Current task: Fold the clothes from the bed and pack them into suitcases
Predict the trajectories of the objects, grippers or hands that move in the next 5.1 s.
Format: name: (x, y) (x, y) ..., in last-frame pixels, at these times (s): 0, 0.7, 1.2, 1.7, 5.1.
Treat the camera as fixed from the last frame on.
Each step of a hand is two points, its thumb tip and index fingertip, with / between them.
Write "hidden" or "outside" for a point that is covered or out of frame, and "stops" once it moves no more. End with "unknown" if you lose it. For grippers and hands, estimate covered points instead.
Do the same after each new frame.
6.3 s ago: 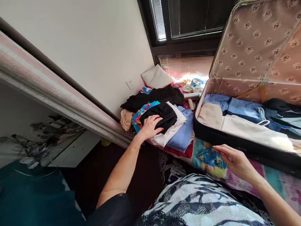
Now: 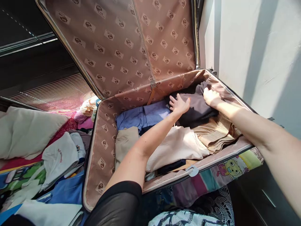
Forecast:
dark gray garment: (197, 107) (197, 109) hidden hidden (203, 134)
black folded garment: hidden hidden outside outside (225, 160)
left hand: (192, 98)/(179, 92) (199, 119)/(194, 103) (174, 135)/(180, 130) outside (176, 142)/(179, 142)

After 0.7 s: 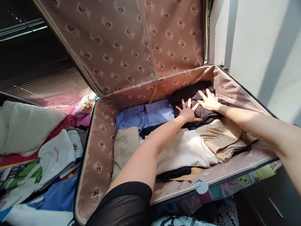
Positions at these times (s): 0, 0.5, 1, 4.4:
dark gray garment: (203, 109) hidden hidden (219, 146)
black folded garment: hidden outside outside (245, 180)
left hand: (205, 120)/(199, 102) (177, 138)/(184, 132) outside (184, 154)/(186, 150)

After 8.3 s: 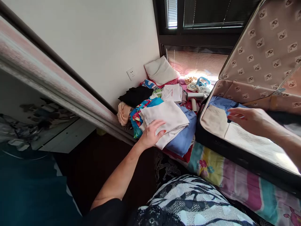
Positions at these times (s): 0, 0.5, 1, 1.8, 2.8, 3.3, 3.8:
white folded garment: (166, 121) (165, 120) (158, 120) (209, 136) (294, 102) outside outside
left hand: (166, 130)/(167, 124) (170, 140)/(171, 128) (158, 132)/(161, 126) (216, 127)/(210, 108) outside/(299, 91) outside unknown
right hand: (228, 117)/(226, 115) (174, 116)/(181, 116) (163, 115)/(167, 113) (229, 128)/(230, 123) outside outside outside

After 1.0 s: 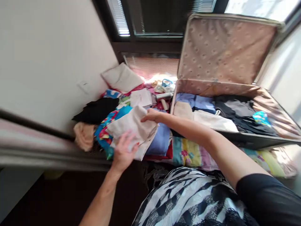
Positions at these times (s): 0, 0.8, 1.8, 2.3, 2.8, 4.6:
white folded garment: (133, 129) (162, 128) (216, 88) (233, 97) (243, 133) hidden
left hand: (137, 141)/(138, 133) (183, 117)/(175, 103) (235, 85)/(225, 79) (250, 91)/(246, 90) unknown
right hand: (137, 121)/(141, 118) (190, 115)/(190, 111) (245, 83)/(249, 81) (261, 95)/(262, 91) (268, 128)/(266, 127) (192, 137)/(186, 127)

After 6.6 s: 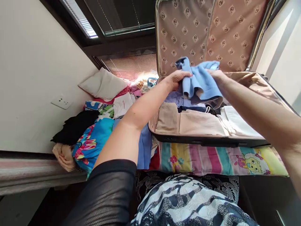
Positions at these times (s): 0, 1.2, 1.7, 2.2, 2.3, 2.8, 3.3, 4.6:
light blue garment: (200, 80) (171, 101) (169, 100) stops
periwinkle blue folded garment: (143, 146) (143, 146) (143, 146) (137, 141) (137, 139) (138, 141) (127, 138) (190, 99)
left hand: (191, 75)/(192, 71) (173, 109)/(171, 101) (123, 143)/(121, 135) (133, 148)/(130, 145) (139, 149)/(135, 144) (129, 147)/(125, 144) (128, 155)/(125, 145) (185, 103)/(180, 94)
right hand: (198, 71)/(198, 72) (168, 103)/(168, 98) (160, 127)/(158, 122) unknown

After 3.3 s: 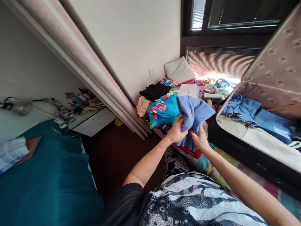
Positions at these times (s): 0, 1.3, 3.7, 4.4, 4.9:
periwinkle blue folded garment: (193, 116) (266, 118) (271, 118) (267, 121) (275, 123)
left hand: (187, 129)/(189, 120) (257, 118)/(253, 107) (254, 110)/(248, 107) (259, 132)/(263, 121) (223, 110)/(223, 106)
right hand: (189, 129)/(190, 122) (277, 127)/(287, 119) (292, 126)/(297, 127) (267, 126)/(266, 120) (272, 114)/(281, 115)

